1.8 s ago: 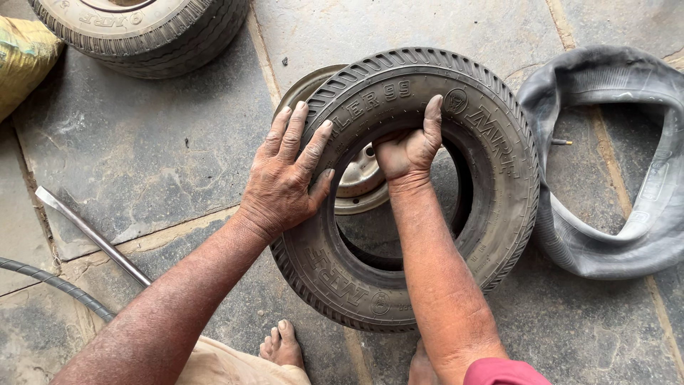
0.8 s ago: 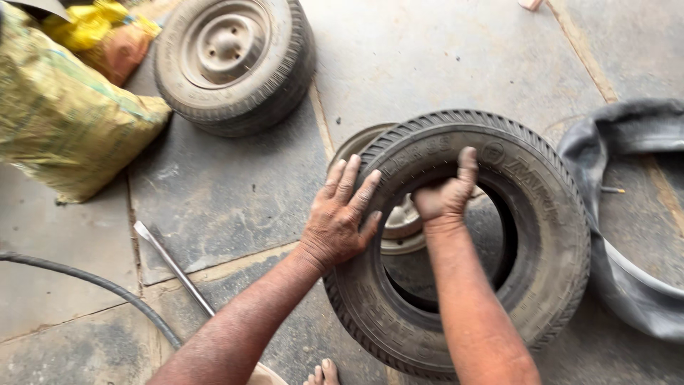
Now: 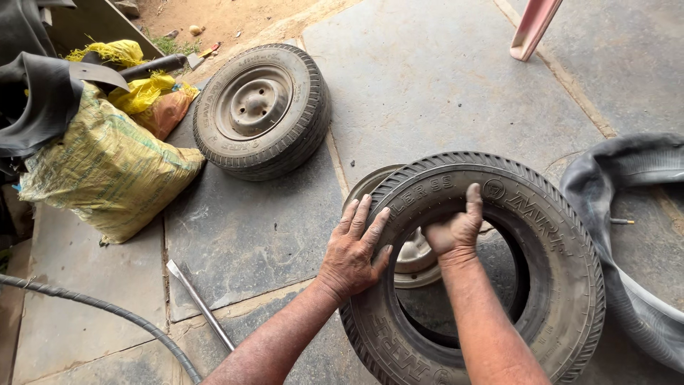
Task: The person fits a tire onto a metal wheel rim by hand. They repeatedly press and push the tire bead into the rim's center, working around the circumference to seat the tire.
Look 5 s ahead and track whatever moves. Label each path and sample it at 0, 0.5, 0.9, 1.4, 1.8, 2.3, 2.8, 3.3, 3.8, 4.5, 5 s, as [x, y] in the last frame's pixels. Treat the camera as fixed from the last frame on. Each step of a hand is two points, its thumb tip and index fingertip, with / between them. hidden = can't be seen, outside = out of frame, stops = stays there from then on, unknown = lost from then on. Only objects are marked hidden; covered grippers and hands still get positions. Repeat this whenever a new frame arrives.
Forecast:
right hand: [475, 183]/[447, 173] [466, 187]/[438, 177] [460, 186]/[436, 179] [441, 195]/[411, 189] [484, 186]/[460, 172] [432, 202]/[400, 196] [404, 219]/[378, 213] [477, 190]/[455, 175] [474, 188]/[456, 174] [427, 204]/[391, 198] [389, 238]/[365, 232]

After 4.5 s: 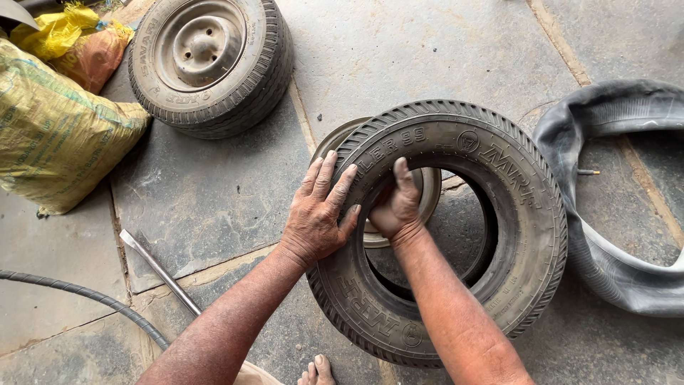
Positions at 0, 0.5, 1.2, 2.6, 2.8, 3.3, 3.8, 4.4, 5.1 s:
black rubber tire without rim: [436, 233] [434, 234] [427, 240] [448, 226] [453, 230] [462, 232] [461, 232] [432, 233] [439, 218]
left hand: [357, 210]/[352, 166] [357, 211]/[352, 167] [360, 207]/[351, 165] [355, 191]/[346, 150] [359, 194]/[349, 154] [364, 195]/[355, 155] [363, 195]/[353, 156] [352, 191]/[341, 151] [375, 217]/[378, 177]
right hand: [403, 158]/[365, 152] [364, 195]/[339, 190] [342, 266]/[330, 247] [363, 217]/[338, 224] [366, 238]/[346, 246] [483, 144]/[462, 130] [480, 138]/[453, 122] [362, 258]/[365, 250] [487, 319]/[493, 279]

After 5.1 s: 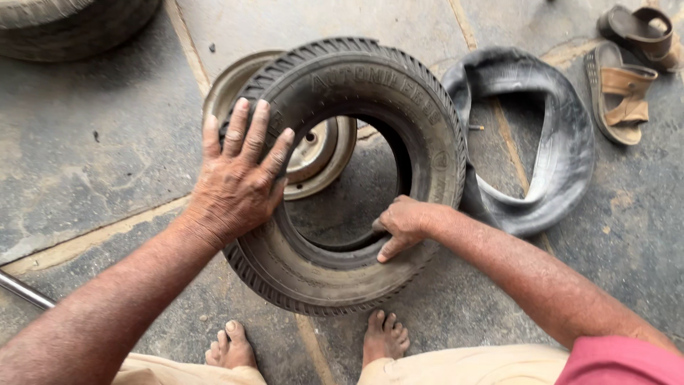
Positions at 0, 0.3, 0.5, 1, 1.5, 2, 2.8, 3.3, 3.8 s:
left hand: [286, 178]/[289, 133] [285, 178]/[288, 134] [286, 177]/[289, 135] [290, 178]/[293, 135] [293, 174]/[293, 132] [291, 172]/[294, 131] [292, 175]/[294, 131] [293, 174]/[295, 132] [288, 168]/[272, 108]
right hand: [383, 263]/[383, 229] [382, 264]/[388, 231] [382, 262]/[385, 229] [375, 160]/[370, 136] [389, 133]/[419, 75] [400, 130]/[418, 75] [395, 126]/[424, 70] [458, 90]/[434, 109] [464, 96]/[427, 115]

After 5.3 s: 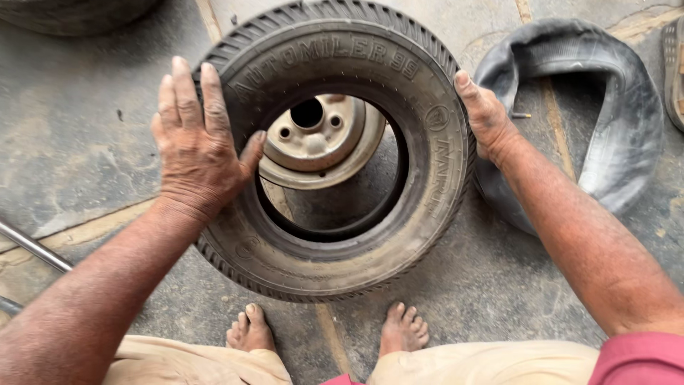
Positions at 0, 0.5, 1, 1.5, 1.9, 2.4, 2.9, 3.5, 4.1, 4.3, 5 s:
left hand: [260, 138]/[206, 71] [256, 138]/[209, 75] [258, 138]/[213, 80] [259, 133]/[217, 87] [254, 132]/[216, 93] [256, 129]/[223, 104] unknown
right hand: [463, 76]/[441, 87] [460, 80]/[445, 87] [454, 83]/[440, 86] [451, 82]/[439, 84] [455, 85]/[442, 82] [453, 83]/[450, 73] [453, 84]/[451, 73] [456, 81]/[451, 74] [456, 82]/[453, 74] [457, 81]/[446, 77] [455, 76]/[449, 85]

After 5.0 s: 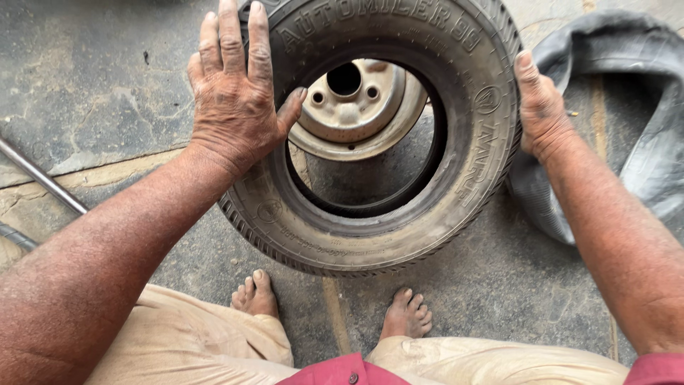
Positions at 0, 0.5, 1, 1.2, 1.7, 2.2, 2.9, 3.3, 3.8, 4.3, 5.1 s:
right hand: [525, 59]/[504, 73] [525, 58]/[498, 75] [527, 58]/[501, 78] [527, 59]/[500, 77] [528, 58]/[500, 73] [528, 59]/[501, 72] [523, 62]/[504, 73] [525, 61]/[498, 68] [524, 62]/[494, 67] [524, 63]/[488, 76] [486, 138]/[509, 67]

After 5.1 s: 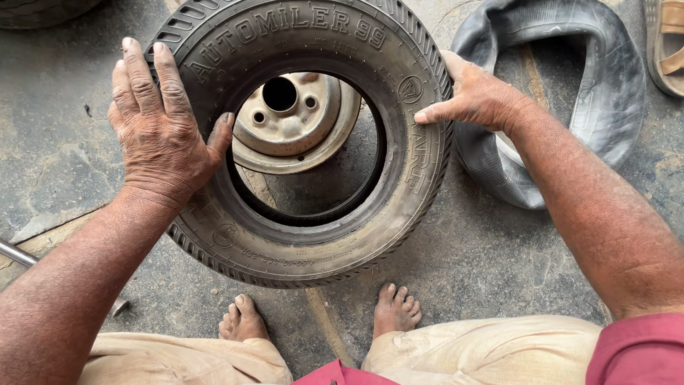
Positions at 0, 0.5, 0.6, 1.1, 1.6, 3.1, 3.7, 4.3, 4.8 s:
left hand: [224, 125]/[161, 53] [225, 125]/[161, 53] [224, 125]/[160, 53] [224, 123]/[158, 55] [226, 122]/[156, 55] [218, 113]/[157, 52] [215, 110]/[156, 54] [212, 104]/[152, 53] [218, 108]/[150, 54]

